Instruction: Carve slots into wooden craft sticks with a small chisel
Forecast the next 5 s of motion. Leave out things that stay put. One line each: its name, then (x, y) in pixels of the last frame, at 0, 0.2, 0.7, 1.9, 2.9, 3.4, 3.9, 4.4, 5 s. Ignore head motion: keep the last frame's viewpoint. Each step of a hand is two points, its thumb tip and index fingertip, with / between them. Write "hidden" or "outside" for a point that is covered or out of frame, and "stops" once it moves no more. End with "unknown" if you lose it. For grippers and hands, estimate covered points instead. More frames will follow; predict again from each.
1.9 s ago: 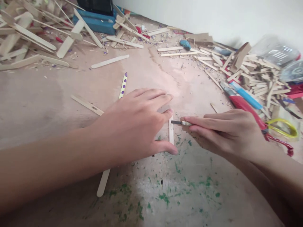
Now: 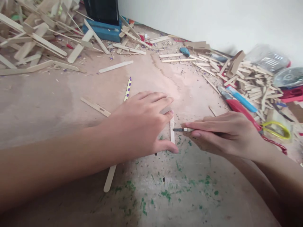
small carving chisel: (185, 130) (183, 130) (190, 137) (193, 155) (191, 143) (190, 143) (188, 143) (190, 141) (189, 145)
wooden craft stick with pencil marks: (172, 131) (172, 131) (176, 133) (169, 140) (176, 143) (174, 143) stops
left hand: (176, 148)/(169, 116) (176, 147)/(169, 116) (187, 150)/(170, 119) (168, 125)/(157, 131) (179, 166)/(183, 130) (177, 166)/(179, 130) (179, 167)/(179, 130) (177, 167)/(178, 129) (177, 165)/(175, 128)
right hand: (192, 134)/(179, 128) (190, 135)/(178, 128) (197, 142)/(185, 136) (202, 158)/(190, 150) (201, 149)/(190, 140) (199, 150)/(189, 140) (197, 150)/(187, 140) (199, 148)/(189, 139) (203, 153)/(192, 143)

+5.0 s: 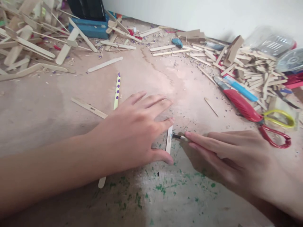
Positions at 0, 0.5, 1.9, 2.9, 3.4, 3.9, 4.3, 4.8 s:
right hand: (198, 146)/(186, 136) (202, 153)/(186, 139) (195, 145)/(184, 137) (195, 140)/(184, 133) (198, 147)/(183, 140) (191, 144)/(180, 144) (190, 147)/(179, 137) (188, 147)/(176, 141)

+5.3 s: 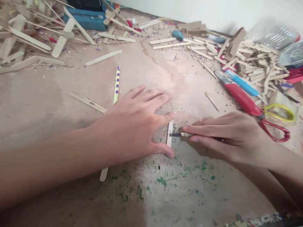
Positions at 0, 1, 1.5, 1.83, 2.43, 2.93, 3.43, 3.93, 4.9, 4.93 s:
small carving chisel: (183, 134) (182, 133) (182, 133) (183, 137) (183, 137) (183, 137) (178, 139) (189, 137) stops
left hand: (173, 153)/(170, 116) (174, 154)/(171, 116) (173, 154)/(172, 115) (175, 154)/(172, 116) (174, 154)/(170, 116) (174, 154)/(170, 116) (174, 154)/(170, 116) (176, 154)/(170, 117) (176, 150)/(173, 120) (175, 150)/(175, 121)
right hand: (192, 139)/(181, 134) (196, 141)/(180, 140) (191, 139)/(180, 131) (194, 145)/(184, 144) unknown

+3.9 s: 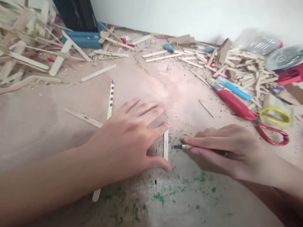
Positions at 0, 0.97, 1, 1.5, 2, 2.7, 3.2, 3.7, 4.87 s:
small carving chisel: (184, 146) (186, 146) (186, 146) (188, 147) (186, 148) (180, 149) (182, 149) (181, 150) (176, 150)
wooden craft stick with pencil marks: (166, 143) (167, 145) (167, 145) (168, 141) (168, 144) (169, 148) (169, 147) (169, 148) (168, 149)
left hand: (172, 164)/(165, 125) (172, 161)/(168, 129) (171, 161)/(170, 129) (169, 145)/(159, 150) unknown
right hand: (192, 149)/(180, 148) (196, 149)/(184, 146) (196, 149)/(184, 146) (201, 151)/(186, 150) (204, 153)/(185, 146) (205, 157)/(214, 170) (192, 155)/(208, 161) (192, 151)/(206, 159) (199, 150)/(201, 162)

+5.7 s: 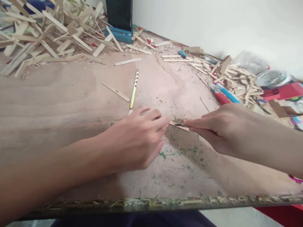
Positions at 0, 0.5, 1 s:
left hand: (165, 140)/(162, 132) (159, 139)/(160, 132) (159, 138)/(163, 128)

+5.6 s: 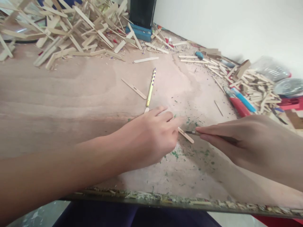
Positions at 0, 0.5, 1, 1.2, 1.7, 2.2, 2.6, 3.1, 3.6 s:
small carving chisel: hidden hidden hidden (193, 135) (197, 129) (198, 119) (189, 101) (189, 111) (188, 122)
wooden craft stick with pencil marks: (182, 132) (182, 133) (182, 133) (181, 133) (183, 130) (185, 131) (178, 127) (176, 126) (175, 124)
left hand: (168, 137)/(171, 134) (168, 137)/(169, 136) (167, 137)/(168, 137) (166, 137)/(167, 136) (163, 135)/(167, 134) (170, 131)/(175, 131) (155, 133)/(174, 127) unknown

